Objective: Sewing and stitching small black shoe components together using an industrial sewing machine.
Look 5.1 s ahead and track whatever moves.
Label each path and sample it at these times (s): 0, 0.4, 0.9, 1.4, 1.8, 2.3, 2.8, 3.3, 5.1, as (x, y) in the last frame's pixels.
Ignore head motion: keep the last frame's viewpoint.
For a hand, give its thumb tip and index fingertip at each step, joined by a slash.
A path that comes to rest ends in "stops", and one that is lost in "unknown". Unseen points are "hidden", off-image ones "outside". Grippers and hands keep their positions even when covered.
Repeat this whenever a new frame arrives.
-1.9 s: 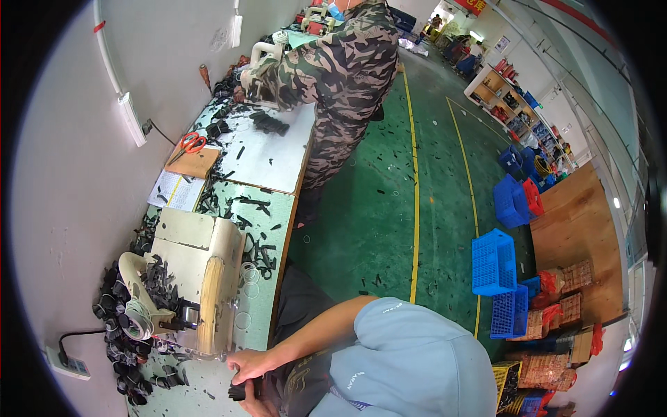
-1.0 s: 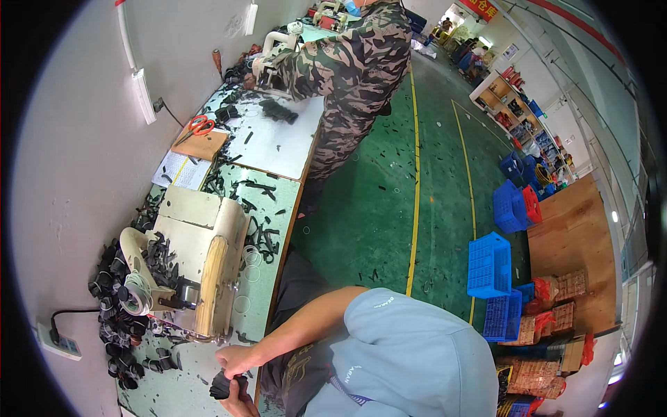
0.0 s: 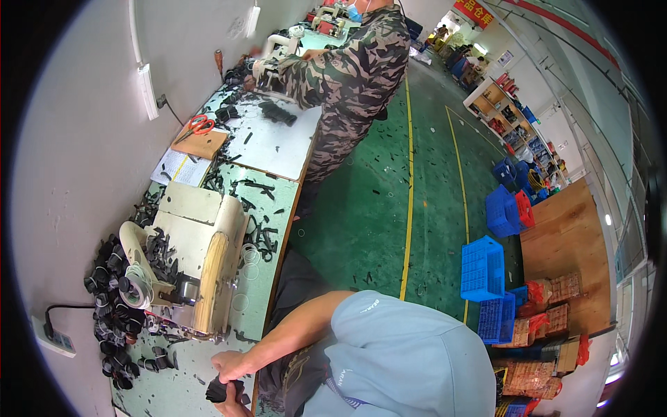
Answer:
fanned stack of black shoe pieces: (221, 390) (220, 386) (229, 401) (225, 405) (229, 413) outside (233, 411) (237, 406) outside
left hand: (230, 383)/(226, 379) (225, 382)/(218, 381) (230, 396)/(223, 392) (227, 399)/(221, 393) (229, 408)/(225, 403) outside/(231, 416) (238, 403)/(230, 400) (243, 399)/(236, 398) (241, 415)/(242, 412)
right hand: (226, 381)/(223, 372) (224, 372)/(217, 363) (210, 363)/(194, 361) (220, 393)/(211, 393) (224, 402)/(216, 400) (212, 403)/(207, 397) (231, 404)/(228, 397) (237, 399)/(233, 392) (222, 401)/(215, 398)

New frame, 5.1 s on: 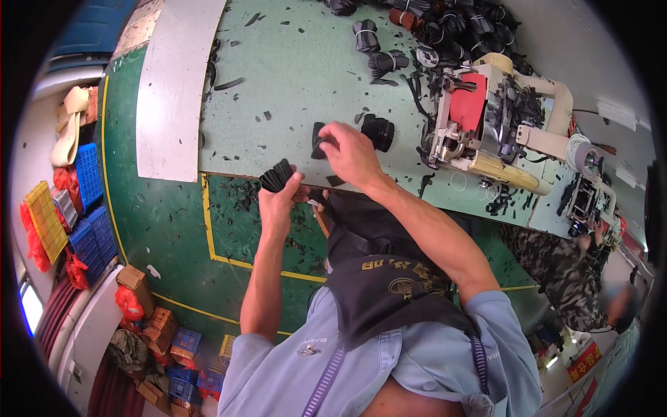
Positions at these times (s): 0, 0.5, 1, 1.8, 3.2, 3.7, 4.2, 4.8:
fanned stack of black shoe pieces: (277, 176) (308, 176) (311, 178) (322, 177) (323, 173) (319, 174) (276, 183) (338, 166)
left hand: (301, 173)/(301, 169) (330, 182)/(327, 172) (331, 185)/(330, 177) (340, 185)/(328, 161) (327, 172)/(340, 174) (321, 170)/(331, 176) (296, 179)/(293, 171) (354, 184)/(342, 140)
right hand: (323, 146)/(327, 135) (322, 174)/(329, 166) (329, 177)/(334, 168) (334, 174)/(342, 167) (339, 170)/(330, 153) (335, 172)/(329, 159) (329, 149)/(327, 138) (339, 181)/(351, 170)

